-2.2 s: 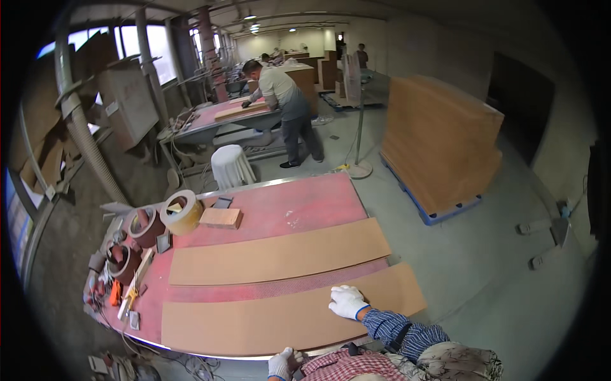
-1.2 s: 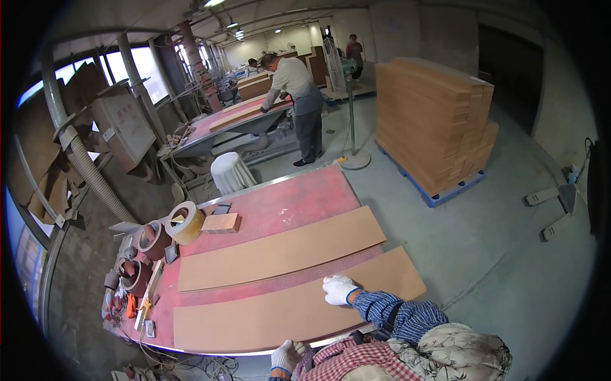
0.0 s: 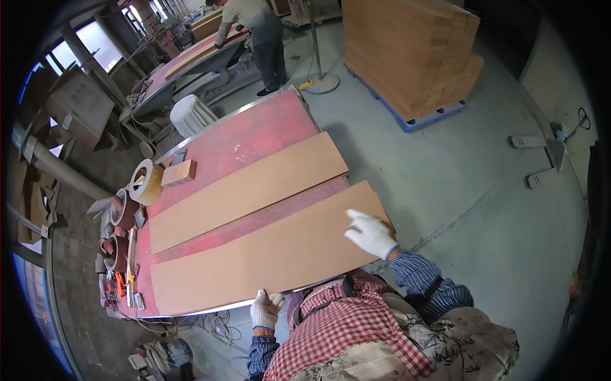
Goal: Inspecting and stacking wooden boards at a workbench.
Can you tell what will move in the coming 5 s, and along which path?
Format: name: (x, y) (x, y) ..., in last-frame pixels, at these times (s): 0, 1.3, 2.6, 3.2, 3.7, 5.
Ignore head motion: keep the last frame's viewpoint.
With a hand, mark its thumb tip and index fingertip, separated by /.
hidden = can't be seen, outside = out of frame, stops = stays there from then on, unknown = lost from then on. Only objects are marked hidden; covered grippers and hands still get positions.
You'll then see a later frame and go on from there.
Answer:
long tan wooden board: (272, 257) (230, 195) (242, 195) stops
small piece of brown sandpaper: hidden (341, 185) (373, 220) (407, 277) (413, 276) (428, 278)
left hand: (259, 291)/(268, 290) (235, 218)/(236, 215) (284, 244)/(288, 247) (403, 284)/(403, 285) (409, 280)/(406, 281) (397, 301)/(397, 300)
right hand: (350, 233)/(354, 228) (345, 181)/(347, 183) (370, 224)/(370, 227) (410, 281)/(406, 279) (424, 278)/(421, 273) (431, 282)/(429, 278)

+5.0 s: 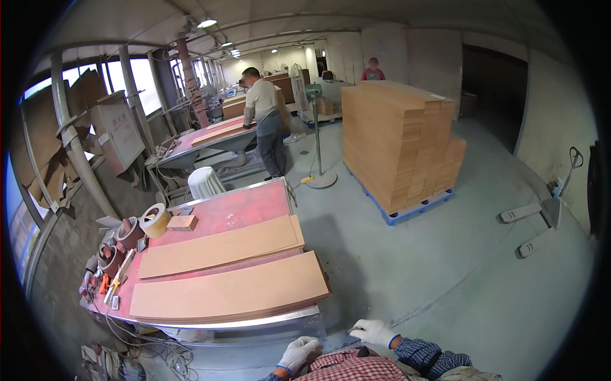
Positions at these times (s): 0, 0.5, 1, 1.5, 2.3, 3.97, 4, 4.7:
small piece of brown sandpaper: (352, 330) (351, 329) (430, 222) (369, 297) (352, 333) (339, 342) stops
left hand: (316, 341)/(318, 343) (315, 346)/(317, 347) (313, 346)/(315, 348) (313, 343)/(316, 345) (316, 343)/(317, 346) (331, 343)/(331, 345) (331, 343)/(331, 345) (333, 343)/(334, 342)
right hand: (353, 333)/(355, 331) (351, 332)/(355, 330) (424, 229)/(429, 229) (369, 302)/(372, 297) (350, 337)/(354, 335) (339, 346)/(339, 344) (339, 346)/(339, 344) (343, 343)/(342, 339)

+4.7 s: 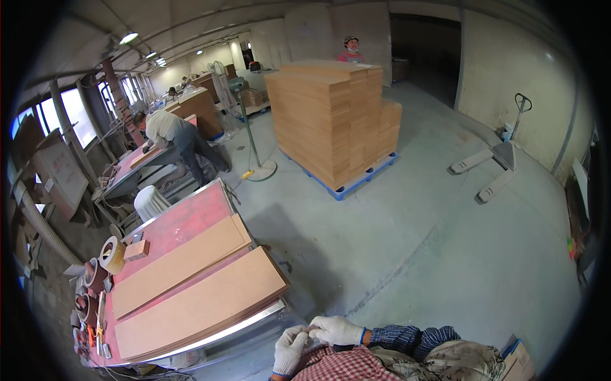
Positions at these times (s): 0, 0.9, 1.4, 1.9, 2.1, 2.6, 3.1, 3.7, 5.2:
small piece of brown sandpaper: (311, 329) (366, 242) (345, 282) (332, 297) (329, 300) (329, 307) (326, 313) (315, 332) (285, 365)
left hand: (304, 335)/(305, 333) (300, 335)/(303, 333) (299, 334)/(302, 332) (299, 333)/(302, 331) (298, 334)/(302, 332) (300, 337)/(303, 335) (300, 338)/(304, 338) (306, 341)/(309, 337) outside
right hand: (313, 334)/(312, 329) (367, 245)/(368, 242) (343, 286)/(344, 285) (330, 302)/(331, 300) (328, 305)/(329, 303) (328, 312)/(329, 311) (325, 318)/(326, 314) (316, 336)/(315, 333) (285, 364)/(286, 362)

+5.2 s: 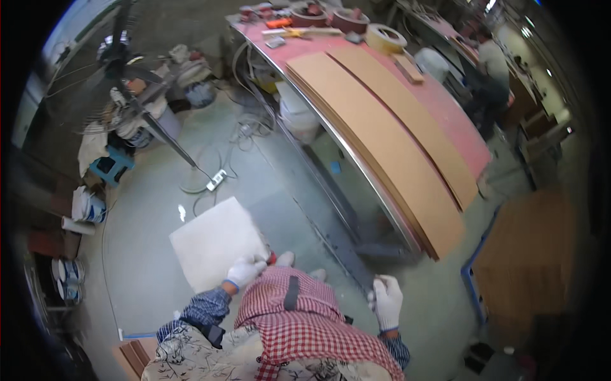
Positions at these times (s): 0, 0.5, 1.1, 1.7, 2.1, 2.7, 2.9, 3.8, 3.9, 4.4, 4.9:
long tan wooden board: (412, 114) (412, 114) (412, 114) (412, 114) (412, 114) (412, 114) (412, 114) (410, 128) (415, 130) (408, 127) (413, 131)
small piece of brown sandpaper: (376, 279) (401, 304) (406, 317) (412, 319) (408, 328) (431, 320) (445, 310) (496, 209) hidden hidden hidden
left hand: (268, 262)/(266, 264) (297, 276)/(295, 275) (322, 274)/(319, 271) (325, 274)/(322, 272) (335, 275)/(335, 275) (415, 264)/(411, 263) (448, 242)/(445, 243) (457, 201)/(454, 203) (456, 199)/(451, 202) (459, 193)/(449, 199) (456, 190)/(448, 198)
right hand: (379, 282)/(378, 279) (398, 308)/(396, 306) (403, 320)/(400, 318) (407, 321)/(406, 319) (406, 330)/(405, 328) (429, 320)/(427, 319) (443, 310)/(441, 309) (496, 211)/(494, 208) (489, 195)/(487, 191) (471, 179)/(469, 177) (473, 175)/(470, 178)

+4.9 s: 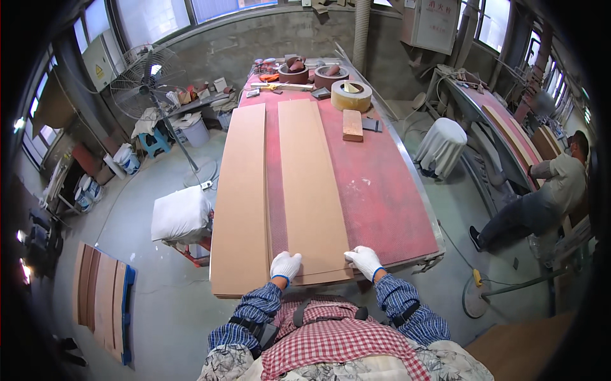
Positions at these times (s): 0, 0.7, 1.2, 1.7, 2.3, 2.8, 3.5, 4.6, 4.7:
stack of long tan wooden boards: (241, 193) (241, 193) (241, 193) (241, 193) (241, 193) (241, 206) (237, 202) (246, 200) (245, 201)
small piece of brown sandpaper: hidden hidden hidden hidden (363, 266) (325, 287) hidden (318, 282) (324, 275)
left hand: (298, 256)/(291, 262) (296, 258)/(291, 263) (296, 260)/(291, 264) (298, 257)/(293, 262) (298, 273)/(289, 272) (216, 287)/(205, 285) (212, 280)/(208, 284) (220, 284)/(214, 287) (218, 284)/(211, 287)
right hand: (345, 254)/(349, 259) (354, 266)/(357, 267) (349, 270)/(356, 269) (350, 264)/(357, 262) (361, 270)/(365, 269) (325, 292)/(325, 287) (251, 298)/(259, 292) (309, 286)/(313, 283) (314, 278)/(320, 276)

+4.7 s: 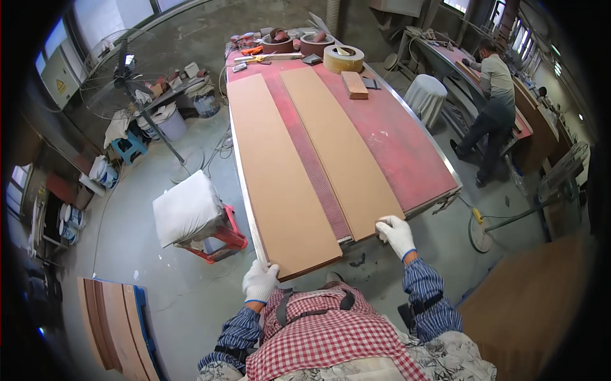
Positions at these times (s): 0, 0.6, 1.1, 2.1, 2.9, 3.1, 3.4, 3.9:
stack of long tan wooden boards: (277, 170) (276, 167) (272, 170) (269, 151) (261, 130) (261, 125) (263, 129) (272, 121)
left hand: (275, 267)/(266, 274) (266, 273)/(267, 280) (221, 262)/(222, 268) (235, 151)/(233, 155) (285, 113)/(294, 110) (275, 129)/(290, 135) (260, 125)/(276, 129) (260, 113)/(279, 109)
right hand: (378, 227)/(380, 224) (382, 206)/(389, 198) (343, 241)/(355, 242) (355, 245)/(341, 244) (356, 239)/(351, 244) (356, 246)/(352, 250) (351, 265)/(348, 266) (332, 281)/(332, 276)

